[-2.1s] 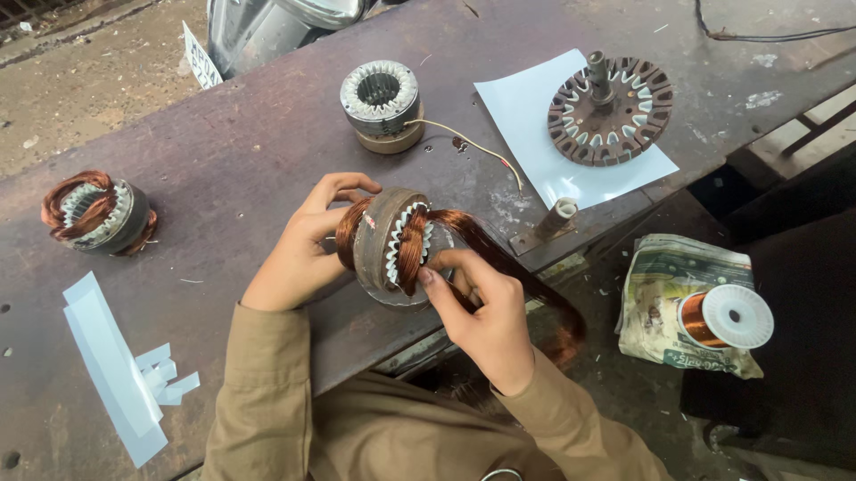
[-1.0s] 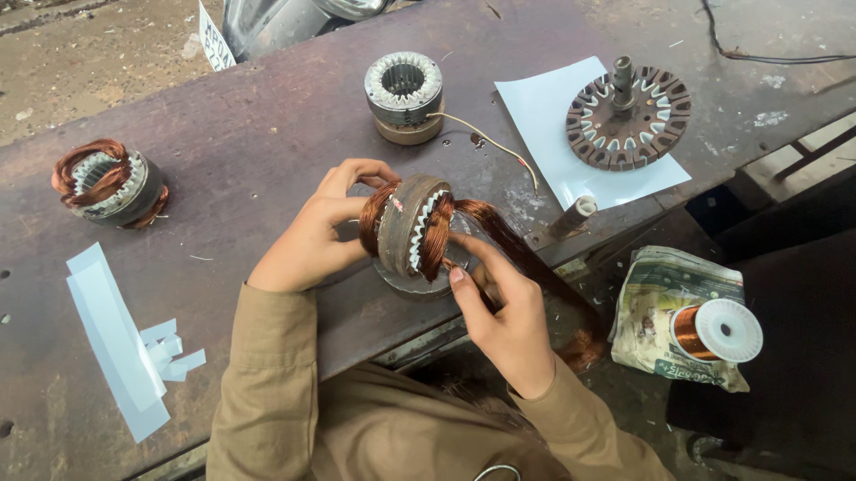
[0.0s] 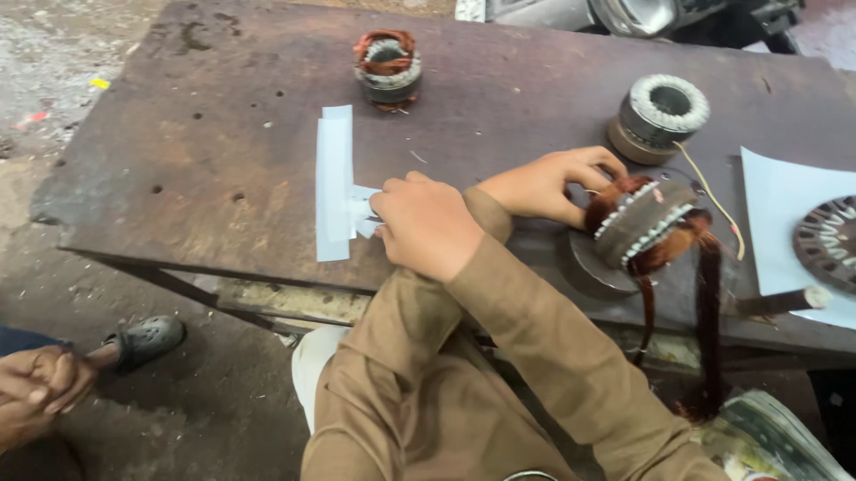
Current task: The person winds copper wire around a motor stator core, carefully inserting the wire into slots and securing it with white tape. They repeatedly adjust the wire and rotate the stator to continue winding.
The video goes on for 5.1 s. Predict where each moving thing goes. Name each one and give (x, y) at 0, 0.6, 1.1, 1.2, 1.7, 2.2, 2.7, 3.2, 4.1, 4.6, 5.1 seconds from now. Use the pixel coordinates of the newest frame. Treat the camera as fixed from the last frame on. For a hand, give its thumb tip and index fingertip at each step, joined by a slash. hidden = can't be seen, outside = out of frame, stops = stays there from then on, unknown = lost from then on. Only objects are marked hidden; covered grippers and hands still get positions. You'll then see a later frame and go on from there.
long loop of copper wire: (706, 327) (648, 298) (653, 302) (655, 302) (712, 281) (715, 292) (715, 283) (711, 290) (729, 354) (734, 352) (734, 344)
small white insulation strip: (368, 227) (368, 227) (368, 227) (368, 227) (383, 207) (397, 224) (391, 217) (388, 211) hidden hidden hidden
right hand: (381, 231)/(386, 218) (378, 236)/(376, 217) (390, 235)/(381, 213) (393, 234)/(381, 206) (404, 222)/(395, 196) (415, 225)/(381, 209) (397, 225)/(377, 206) (396, 206)/(382, 200) outside unknown

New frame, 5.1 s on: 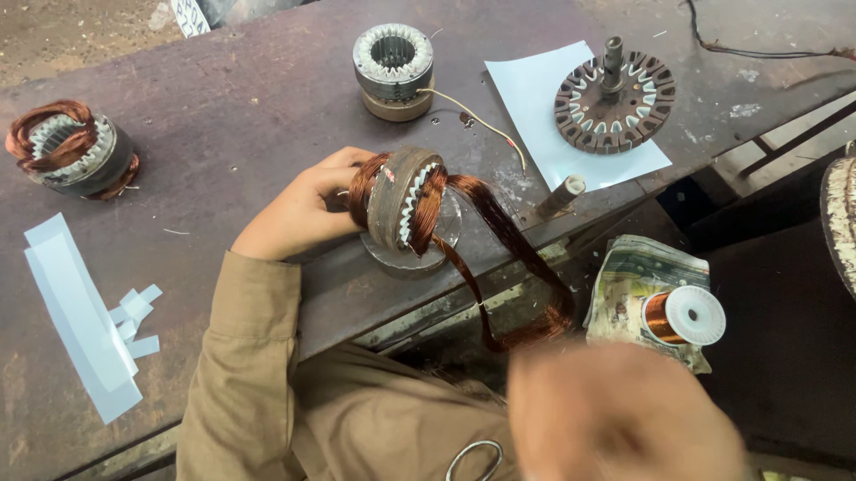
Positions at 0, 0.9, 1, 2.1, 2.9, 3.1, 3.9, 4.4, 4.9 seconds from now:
stator core with partial copper windings: (400, 199) (411, 197) (412, 196) (413, 199) (404, 195) (403, 196) (418, 206) (432, 200) (439, 218)
long loop of copper wire: (522, 261) (483, 192) (483, 191) (575, 276) (517, 285) (515, 285) (500, 293) (480, 320) (454, 366)
left hand: (374, 223)/(390, 192) (382, 224)/(400, 191) (383, 224)/(400, 190) (382, 223)/(396, 191) (385, 188)/(392, 159) (386, 189)/(392, 155) (345, 194)/(339, 160) (426, 228)/(400, 157) (426, 251)/(442, 179)
right hand: (549, 453)/(549, 452) (453, 234)/(452, 220) (457, 241)/(460, 226) (451, 225)/(461, 202) (491, 381)/(490, 369) (509, 386)/(515, 378) (474, 387)/(473, 348) (452, 443)/(442, 407) (484, 267)/(496, 253)

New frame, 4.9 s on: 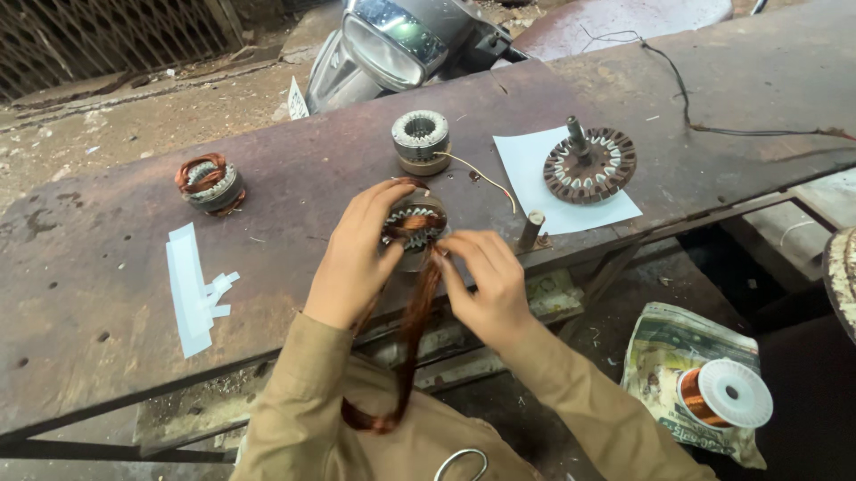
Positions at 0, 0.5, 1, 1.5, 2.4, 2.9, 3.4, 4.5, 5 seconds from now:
stator core with partial copper windings: (413, 223) (411, 217) (410, 212) (413, 215) (413, 212) (406, 217) (409, 212) stops
long loop of copper wire: (412, 327) (399, 329) (404, 331) (410, 329) (406, 321) (397, 328) (402, 317) (443, 343) (443, 346)
left hand: (400, 242)/(405, 189) (396, 231)/(391, 216) (401, 244)/(397, 217) (407, 233)/(403, 217) (409, 233)/(405, 216) (403, 218)/(369, 148) (414, 239)/(395, 169) (402, 221)/(390, 168) (402, 219)/(393, 166)
right hand: (442, 260)/(446, 245) (421, 253)/(418, 244) (430, 240)/(424, 228) (430, 232)/(427, 221) (440, 226)/(457, 203) (417, 333)/(417, 320) (346, 424)/(357, 362) outside/(448, 451) outside/(438, 450)

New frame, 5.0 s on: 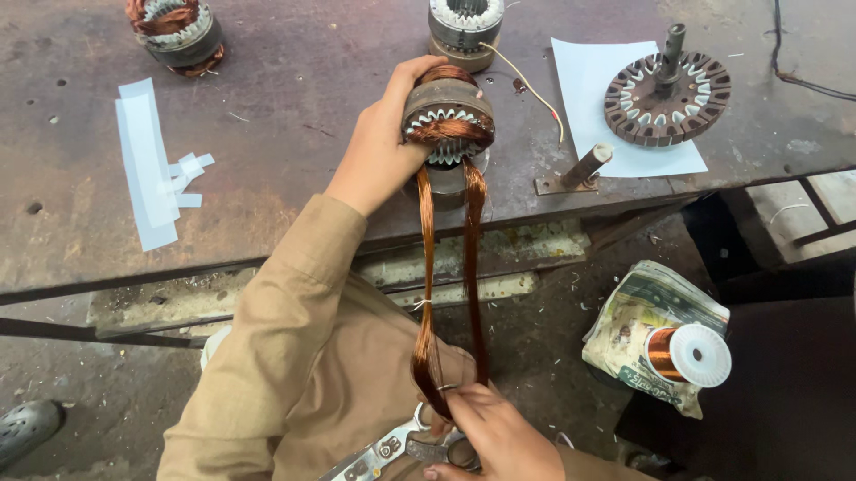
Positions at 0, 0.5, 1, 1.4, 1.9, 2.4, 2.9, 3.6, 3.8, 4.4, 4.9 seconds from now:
stator core with partial copper windings: (447, 118) (450, 114) (444, 116) (440, 111) (438, 109) (437, 104) (436, 104) (440, 115) (440, 115) (443, 119) (446, 126)
long loop of copper wire: (452, 291) (444, 281) (422, 270) (413, 261) (410, 249) (411, 263) (409, 282) (412, 254) (408, 275) (413, 266) (413, 270)
left hand: (434, 132)/(439, 55) (437, 139)/(436, 52) (434, 130)/(420, 78) (443, 130)/(422, 62) (432, 157)/(426, 66) (420, 133)/(415, 82) (412, 130)/(412, 77) (416, 154)/(415, 96) (417, 156)/(417, 99) (417, 157)/(415, 118) (419, 162)/(416, 116)
right hand: (429, 470)/(431, 400) (443, 423)/(444, 355) (456, 149)/(496, 64) (451, 144)/(483, 49) (443, 142)/(483, 55) (449, 126)/(460, 56) (443, 125)/(470, 39) (443, 148)/(465, 55) (441, 145)/(461, 62) (449, 148)/(463, 77) (452, 158)/(469, 81)

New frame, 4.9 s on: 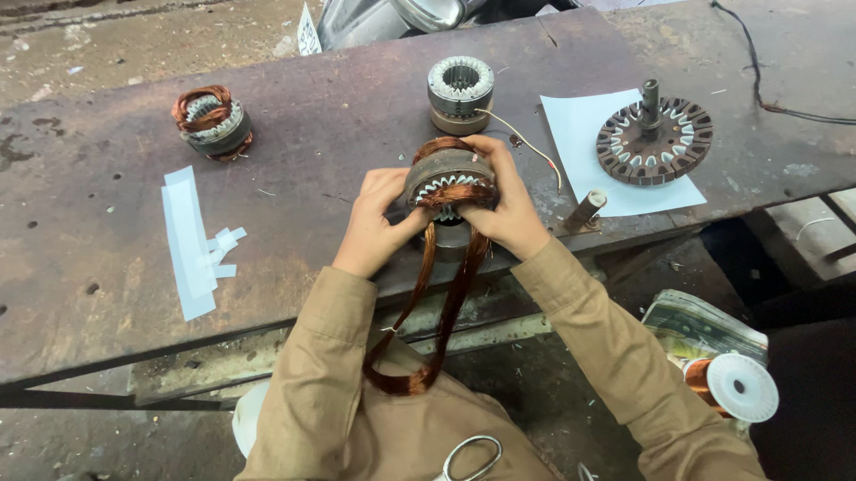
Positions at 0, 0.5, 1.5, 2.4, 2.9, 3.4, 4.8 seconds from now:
long loop of copper wire: (432, 310) (428, 312) (426, 312) (443, 324) (439, 317) (443, 318) (467, 351)
left hand: (430, 212)/(424, 173) (431, 212)/(425, 182) (430, 216)/(422, 185) (437, 220)/(426, 190) (435, 222)/(418, 191) (413, 212)/(389, 181) (429, 396)/(450, 403)
right hand: (459, 205)/(467, 140) (456, 205)/(463, 147) (462, 206)/(474, 148) (467, 207)/(462, 153) (462, 211)/(459, 154) (469, 203)/(480, 141) (448, 284)/(440, 274)

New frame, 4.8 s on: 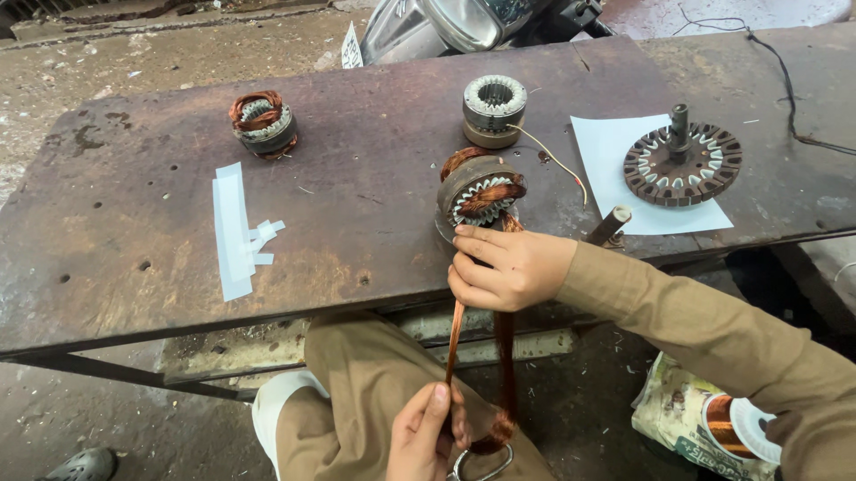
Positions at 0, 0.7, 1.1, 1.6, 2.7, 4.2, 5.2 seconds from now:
long loop of copper wire: (479, 347) (484, 348) (483, 347) (483, 342) (475, 339) (493, 299) (503, 297)
left hand: (439, 390)/(459, 400) (444, 410)/(468, 425) (434, 396)/(460, 405) (440, 397)/(462, 407) (456, 402)/(467, 378) (462, 340)/(487, 342) (482, 332)/(495, 357)
right hand: (467, 279)/(459, 268) (461, 284)/(458, 269) (483, 291)/(456, 276) (510, 244)/(481, 218) (470, 297)/(452, 280) (474, 392)/(484, 382) (495, 389)/(492, 418)

